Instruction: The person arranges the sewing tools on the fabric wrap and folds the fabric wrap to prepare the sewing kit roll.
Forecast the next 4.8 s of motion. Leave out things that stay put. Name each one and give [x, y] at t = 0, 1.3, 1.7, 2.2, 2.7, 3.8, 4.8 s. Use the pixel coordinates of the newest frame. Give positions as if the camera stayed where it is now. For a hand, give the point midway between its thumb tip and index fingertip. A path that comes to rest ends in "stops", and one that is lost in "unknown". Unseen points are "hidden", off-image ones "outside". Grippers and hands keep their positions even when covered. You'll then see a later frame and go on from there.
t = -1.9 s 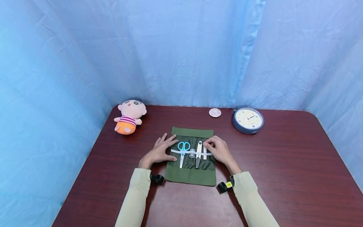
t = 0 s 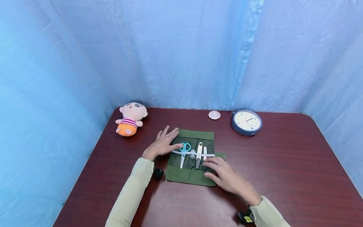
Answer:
green fabric wrap with sewing tools: [192, 157] [196, 156] [199, 155] [201, 152] [201, 148] stops
left hand: [184, 138] [184, 141] [182, 144] [180, 151] [180, 157] [185, 170] [183, 165]
right hand: [206, 168] [213, 183] [220, 177] [227, 162] [226, 150] [221, 136] [222, 153]

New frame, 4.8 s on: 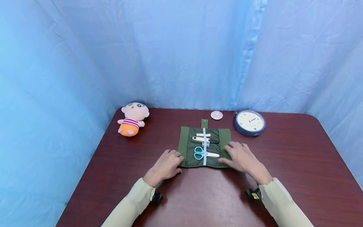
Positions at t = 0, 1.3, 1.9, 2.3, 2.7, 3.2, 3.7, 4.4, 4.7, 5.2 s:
green fabric wrap with sewing tools: [205, 148] [205, 144] [205, 144] [205, 144] [205, 144] [205, 143] [205, 145] [205, 161] stops
left hand: [185, 165] [185, 153] [185, 153] [186, 152] [185, 154] [186, 153] [186, 155] [181, 161] [184, 157] [186, 155]
right hand: [224, 153] [232, 155] [231, 156] [232, 158] [233, 159] [233, 156] [232, 155] [233, 158] [233, 157] [233, 155]

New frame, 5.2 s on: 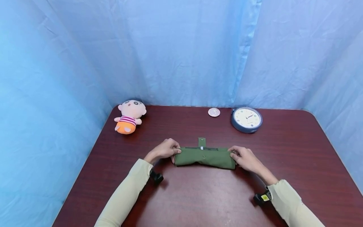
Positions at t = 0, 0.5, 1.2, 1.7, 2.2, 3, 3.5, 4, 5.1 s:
left hand: [184, 153] [183, 152] [181, 153] [187, 153] [192, 157] [194, 158] [203, 159] [200, 155] [202, 154]
right hand: [231, 152] [231, 150] [230, 150] [229, 152] [225, 161] [227, 162] [227, 163] [223, 153] [205, 143]

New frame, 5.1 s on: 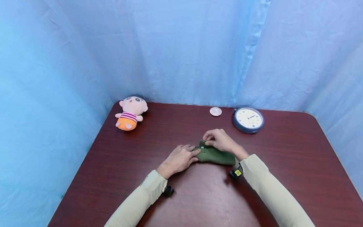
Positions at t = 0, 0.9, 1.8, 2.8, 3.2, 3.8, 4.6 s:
right hand: [207, 142] [207, 146] [207, 150] [207, 155] stops

